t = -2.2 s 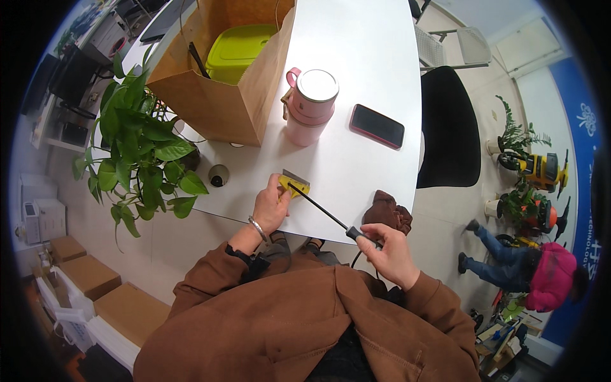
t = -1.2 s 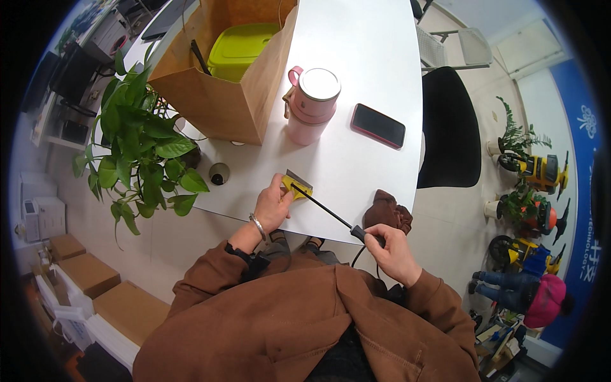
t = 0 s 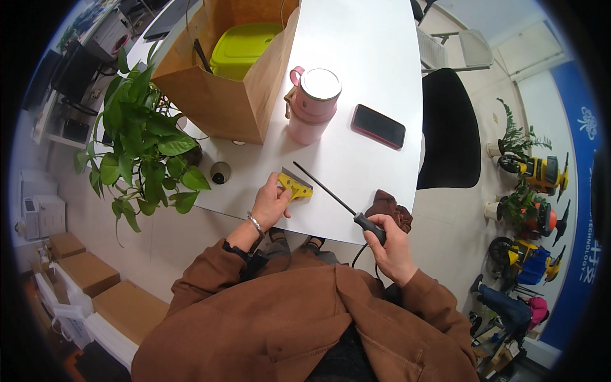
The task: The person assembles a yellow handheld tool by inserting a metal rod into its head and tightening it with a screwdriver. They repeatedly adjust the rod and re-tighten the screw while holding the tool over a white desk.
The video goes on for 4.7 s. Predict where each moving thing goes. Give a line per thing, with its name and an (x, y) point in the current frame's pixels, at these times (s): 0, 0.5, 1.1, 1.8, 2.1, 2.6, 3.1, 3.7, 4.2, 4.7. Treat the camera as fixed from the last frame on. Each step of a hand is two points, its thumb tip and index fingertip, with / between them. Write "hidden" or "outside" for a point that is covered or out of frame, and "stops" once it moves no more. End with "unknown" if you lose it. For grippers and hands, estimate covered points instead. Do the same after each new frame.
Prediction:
black screwdriver: (341, 202) (296, 162) (295, 151) (290, 157) (288, 153) (290, 154) (322, 182) (345, 192) (354, 196) (357, 207)
left hand: (289, 192)/(283, 179) (294, 196)/(288, 183) (286, 196)/(287, 181) (288, 191)/(281, 180) (289, 190)/(284, 180) (291, 190)/(285, 179) (291, 184)/(285, 180) (291, 183)/(284, 168) (287, 180)/(286, 177) (276, 200)/(286, 186)
right hand: (364, 233)/(370, 222) (306, 197)/(309, 194) (290, 190)/(290, 191) (295, 188)/(298, 189) (295, 185)/(297, 186) (296, 185)/(298, 185) (336, 211)/(341, 211) (357, 220)/(364, 222) (367, 225)/(371, 228) (393, 230)/(391, 215)

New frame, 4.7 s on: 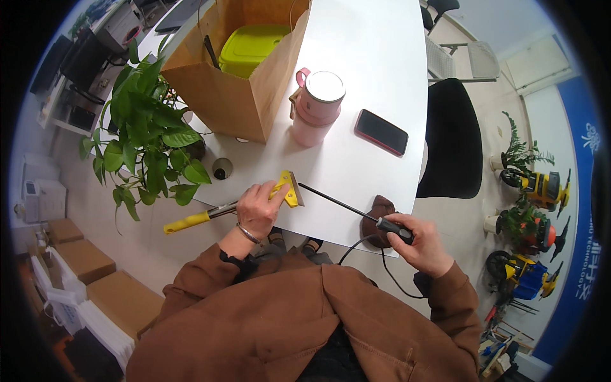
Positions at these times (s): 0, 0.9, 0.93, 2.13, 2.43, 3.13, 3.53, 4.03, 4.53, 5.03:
yellow long-handled scraper: (285, 188) (288, 184) (288, 184) (285, 170) (286, 172) (285, 172) (287, 173) (286, 173) (286, 173) (285, 179)
black screwdriver: (355, 211) (340, 200) (340, 200) (340, 209) (331, 208) (332, 208) (335, 205) (337, 204) (322, 192) (282, 151)
left hand: (276, 200)/(287, 186) (279, 194)/(290, 181) (279, 195)/(290, 181) (283, 176)/(287, 174) (285, 179)/(290, 174) (285, 180)/(289, 169) (286, 183)/(290, 172) (285, 182)/(289, 172) (284, 179)/(279, 167) (289, 185)/(282, 179)
right hand: (389, 235)/(388, 221) (373, 212)/(365, 201) (373, 213)/(365, 201) (364, 236)/(365, 229) (357, 235)/(356, 227) (359, 236)/(365, 225) (363, 229)/(367, 218) (363, 232)/(366, 218) (343, 229)/(350, 217) (291, 186)/(297, 183)

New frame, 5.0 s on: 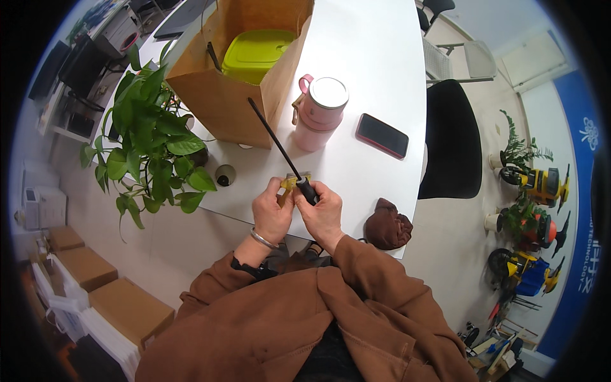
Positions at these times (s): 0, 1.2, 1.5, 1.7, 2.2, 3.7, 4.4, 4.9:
yellow long-handled scraper: (288, 184) (285, 182) (286, 184) (286, 184) (283, 174) (280, 175) stops
black screwdriver: (285, 157) (282, 156) (280, 157) (277, 160) (345, 193) (348, 210) (324, 210) (327, 214)
left hand: (293, 190)/(285, 184) (290, 190)/(283, 179) (292, 192)/(285, 180) (292, 191)/(285, 180) (278, 186)/(279, 173) (279, 183)/(282, 173) (273, 182)/(273, 168) (277, 184)/(276, 170)
right hand: (295, 191)/(301, 188) (293, 190)/(299, 183) (296, 190)/(299, 184) (295, 192)/(301, 184) (354, 219)/(357, 219) (362, 238)/(364, 236) (347, 236)/(343, 232) (354, 236)/(344, 242)

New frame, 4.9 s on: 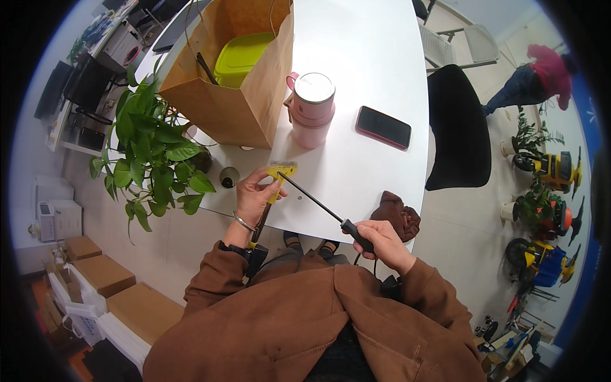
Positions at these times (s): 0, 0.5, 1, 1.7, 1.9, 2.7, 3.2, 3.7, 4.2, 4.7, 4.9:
right hand: (356, 231)/(347, 237) (364, 227)/(365, 218) stops

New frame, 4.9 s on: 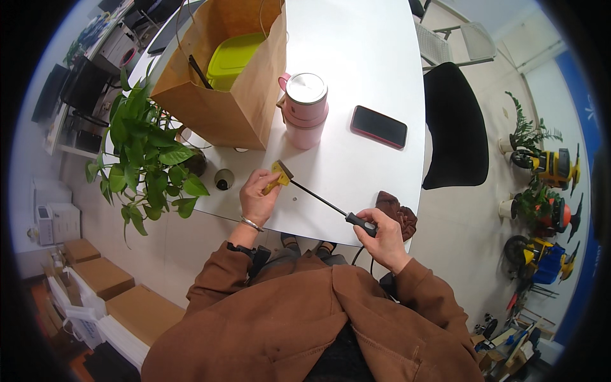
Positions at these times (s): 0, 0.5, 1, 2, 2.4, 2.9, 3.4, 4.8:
yellow long-handled scraper: (280, 178) (277, 175) (278, 178) (293, 196) (292, 197) (253, 215) (208, 268) (289, 259)
black screwdriver: (333, 207) (339, 200) (357, 193) (325, 212) (321, 211) (329, 184) (329, 187) hidden
left hand: (278, 186)/(278, 173) (275, 185)/(275, 170) (276, 187)/(278, 173) (291, 205)/(293, 190) (288, 205)/(292, 194) (245, 216)/(252, 210) (205, 272)/(207, 265) (303, 259)/(307, 261)
right hand: (357, 228)/(360, 217) (359, 223)/(362, 213) (370, 221)/(372, 215) (344, 246)/(349, 227) (341, 247)/(344, 230) (353, 207)/(357, 196) (348, 213)/(349, 195) (302, 268)/(304, 271)

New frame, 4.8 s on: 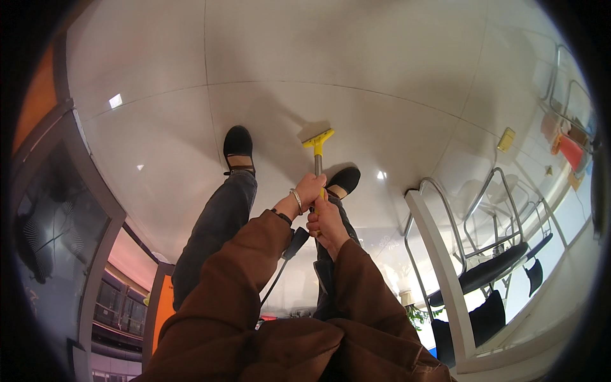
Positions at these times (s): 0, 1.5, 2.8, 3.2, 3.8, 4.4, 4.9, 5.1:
yellow long-handled scraper: (318, 146) hidden hidden (529, 377) (532, 370) (526, 379) outside outside
right hand: (316, 194)/(314, 203) outside outside/(477, 375) (482, 371)/(483, 367) (507, 340)/(508, 337) unknown

